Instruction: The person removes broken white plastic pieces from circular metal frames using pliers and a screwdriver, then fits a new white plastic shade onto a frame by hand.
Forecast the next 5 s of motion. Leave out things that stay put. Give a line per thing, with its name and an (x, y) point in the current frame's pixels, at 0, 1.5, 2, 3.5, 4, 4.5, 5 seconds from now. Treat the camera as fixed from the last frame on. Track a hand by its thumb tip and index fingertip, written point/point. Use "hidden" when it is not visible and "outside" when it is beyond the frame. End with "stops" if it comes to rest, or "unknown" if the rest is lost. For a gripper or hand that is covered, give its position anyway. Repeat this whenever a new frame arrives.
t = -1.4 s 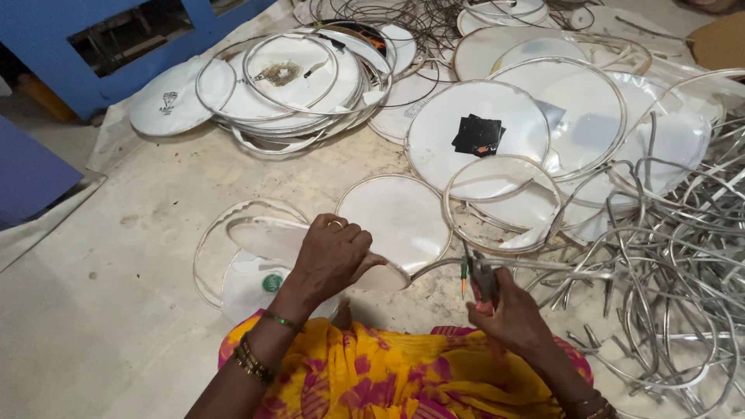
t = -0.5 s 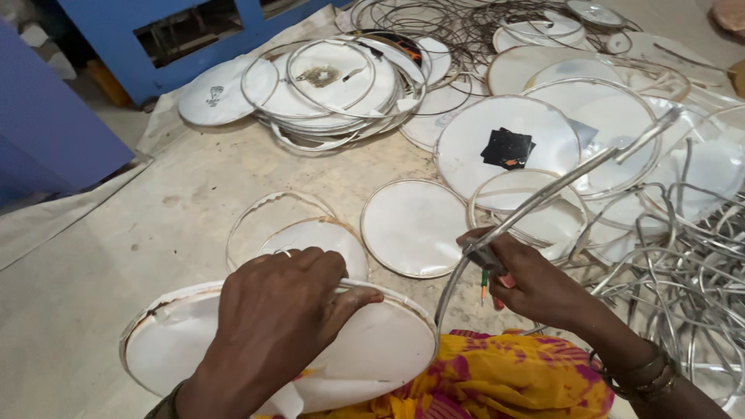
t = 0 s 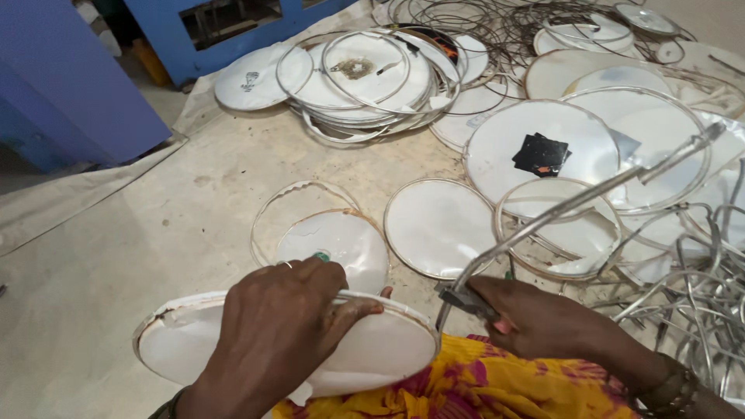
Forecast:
torn white drumhead with metal rim: (289, 345) (240, 377) (236, 373) (250, 340) (264, 352) (198, 343) (256, 334)
red-handled pliers: (483, 312) (474, 297) (449, 331) (453, 324) (509, 314) (569, 322) (545, 291)
left hand: (371, 310)/(331, 296) (308, 356)/(275, 346) (325, 364)/(312, 354) (295, 339)/(245, 330) (376, 357)/(366, 362) (294, 351)/(268, 346) (289, 321)/(237, 316)
right hand: (492, 334)/(483, 311) (460, 310)/(435, 291) (456, 349)/(436, 318) (448, 337)/(434, 315) (484, 342)/(484, 329) (504, 359)/(505, 349) (532, 301)/(522, 288)

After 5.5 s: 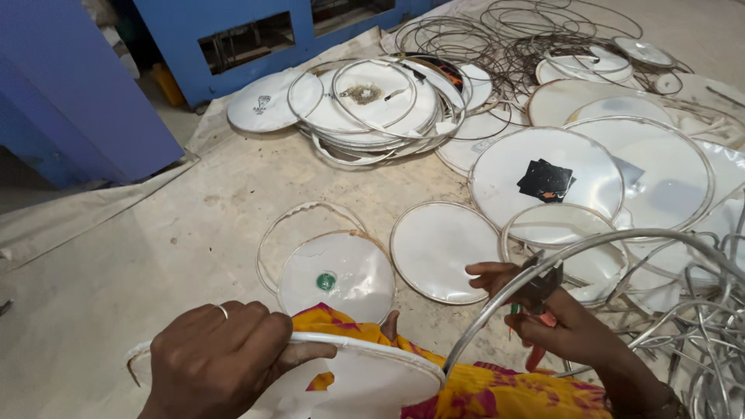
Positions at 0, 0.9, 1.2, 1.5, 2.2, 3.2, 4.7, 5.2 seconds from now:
torn white drumhead with metal rim: (297, 382) (291, 387) (278, 384) (263, 380) (216, 368) (372, 227) (408, 251) (414, 256)
red-handled pliers: (539, 308) (487, 355) (585, 335) (559, 324) (496, 298) (575, 301) (511, 318) (523, 298)
left hand: (325, 347)/(270, 346) (377, 374)/(383, 384) (357, 378)/(351, 373) (307, 355)/(289, 345) (272, 330)/(221, 322) (419, 140)/(382, 148) (423, 229)/(410, 224) (430, 243)/(405, 224)
right hand: (521, 328)/(488, 297) (498, 388)/(477, 345) (518, 400)/(518, 386) (539, 376)/(547, 377) (485, 334)/(493, 329) (531, 291)/(527, 295) (494, 322)/(499, 312) (502, 317)/(507, 291)

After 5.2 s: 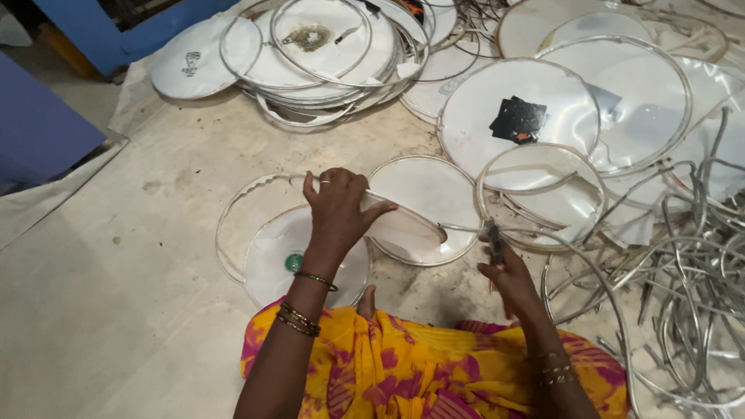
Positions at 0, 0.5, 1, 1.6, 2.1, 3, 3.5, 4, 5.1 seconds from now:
torn white drumhead with metal rim: (378, 223) (391, 217) (443, 210) (406, 191) (411, 203) (429, 286) (435, 280) stops
red-handled pliers: (497, 256) (458, 299) (455, 316) (455, 316) (455, 316) hidden hidden hidden hidden
green and orange screwdriver: (495, 271) (495, 271) hidden hidden hidden hidden (573, 191) (562, 200) (447, 232)
left hand: (394, 207)/(364, 189) (403, 234)/(383, 231) (416, 215)/(405, 219) (415, 229)/(402, 224) (449, 253)/(431, 231) (376, 205)/(371, 232) (375, 204)/(373, 238) (392, 232)/(373, 237) (389, 232)/(375, 240)
right hand: (479, 268)/(483, 240) (444, 309)/(441, 296) (489, 266)/(489, 261) (491, 259)/(493, 254) (449, 224)/(454, 212) (443, 265)/(446, 265) (580, 193)/(585, 166) (592, 184)/(581, 193) (453, 232)/(445, 223)

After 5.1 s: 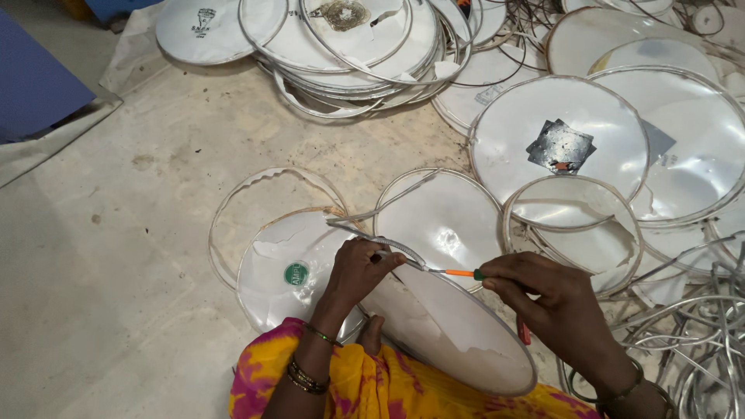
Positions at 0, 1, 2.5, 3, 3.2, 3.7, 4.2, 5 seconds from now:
torn white drumhead with metal rim: (448, 320) (446, 323) (429, 336) (432, 310) (433, 303) (437, 297) (434, 310) (442, 326)
green and orange screwdriver: (475, 275) (456, 274) (427, 275) (432, 251) (433, 242) (432, 241) (427, 254) (438, 265)
left hand: (405, 258)/(386, 262) (406, 260)/(391, 262) (389, 256)/(379, 256) (391, 235)/(391, 238) (390, 227)/(390, 231) (390, 225)/(387, 230) (390, 241)/(387, 239) (394, 269)/(385, 267)
right hand: (492, 287)/(482, 273) (471, 295)/(460, 268) (431, 278)/(418, 276) (432, 257)/(436, 253) (433, 248)/(438, 238) (430, 250)/(435, 243) (431, 268)/(437, 258) (445, 268)/(436, 269)

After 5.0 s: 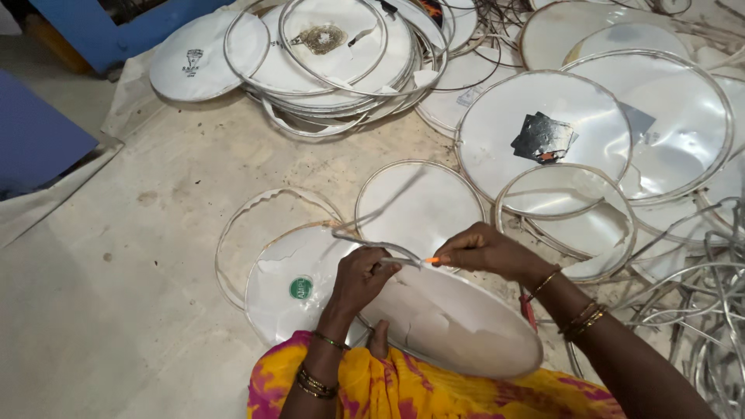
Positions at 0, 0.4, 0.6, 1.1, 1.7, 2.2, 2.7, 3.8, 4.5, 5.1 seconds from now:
torn white drumhead with metal rim: (448, 318) (445, 334) (446, 329) (441, 297) (444, 294) (437, 290) (431, 320) (386, 219) (413, 213) (429, 224)
red-handled pliers: hidden hidden hidden hidden hidden hidden (527, 401) (527, 401) (495, 382) (489, 364)
green and orange screwdriver: (438, 260) (425, 271) (428, 261) (414, 244) (412, 245) (404, 242) hidden (503, 290) (556, 344) (556, 344)
left hand: (397, 268)/(388, 267) (392, 266)/(384, 264) (392, 260)/(386, 260) (383, 238)/(375, 246) (393, 238)/(383, 245) (376, 233)/(373, 235) (440, 303)/(428, 271) (344, 209)/(343, 198) (387, 208)/(385, 197) (429, 211)/(425, 190)
right hand: (445, 261)/(436, 264) (429, 269)/(433, 283) (431, 257)/(430, 267) (413, 246)/(428, 246) (408, 254)/(412, 253) (402, 245)/(399, 243) (375, 290)/(372, 273) (503, 298)/(500, 292) (459, 354)/(468, 330) (448, 350)/(452, 341)

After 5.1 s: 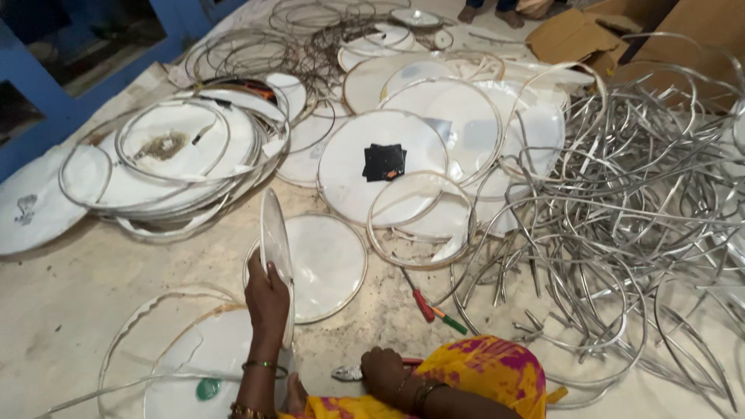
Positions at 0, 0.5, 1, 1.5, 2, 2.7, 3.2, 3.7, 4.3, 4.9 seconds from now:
torn white drumhead with metal rim: (277, 274) (265, 267) (254, 274) (252, 271) (246, 264) (251, 267) (248, 266) (257, 266) (272, 264) (242, 254)
red-handled pliers: (370, 370) (352, 370) (337, 370) (282, 319) (278, 365) (282, 363) (271, 349) (273, 352) (267, 341) (264, 338)
left hand: (270, 263)/(261, 246) (258, 257)/(246, 241) (248, 263)/(233, 248) (242, 261)/(231, 247) (238, 261)/(227, 247) (238, 266)/(226, 251) (240, 269)/(226, 258) (237, 279)/(230, 267) (237, 294)/(237, 284) (219, 300)/(218, 288)
right hand: (369, 378)/(370, 366) (364, 375)/(363, 360) (356, 367)/(368, 367) (332, 285)/(321, 284) (308, 370)/(307, 372) (313, 375)/(306, 379) (306, 369)/(288, 373) (302, 373)/(292, 379) (306, 384)/(314, 381) (300, 384)/(297, 371)

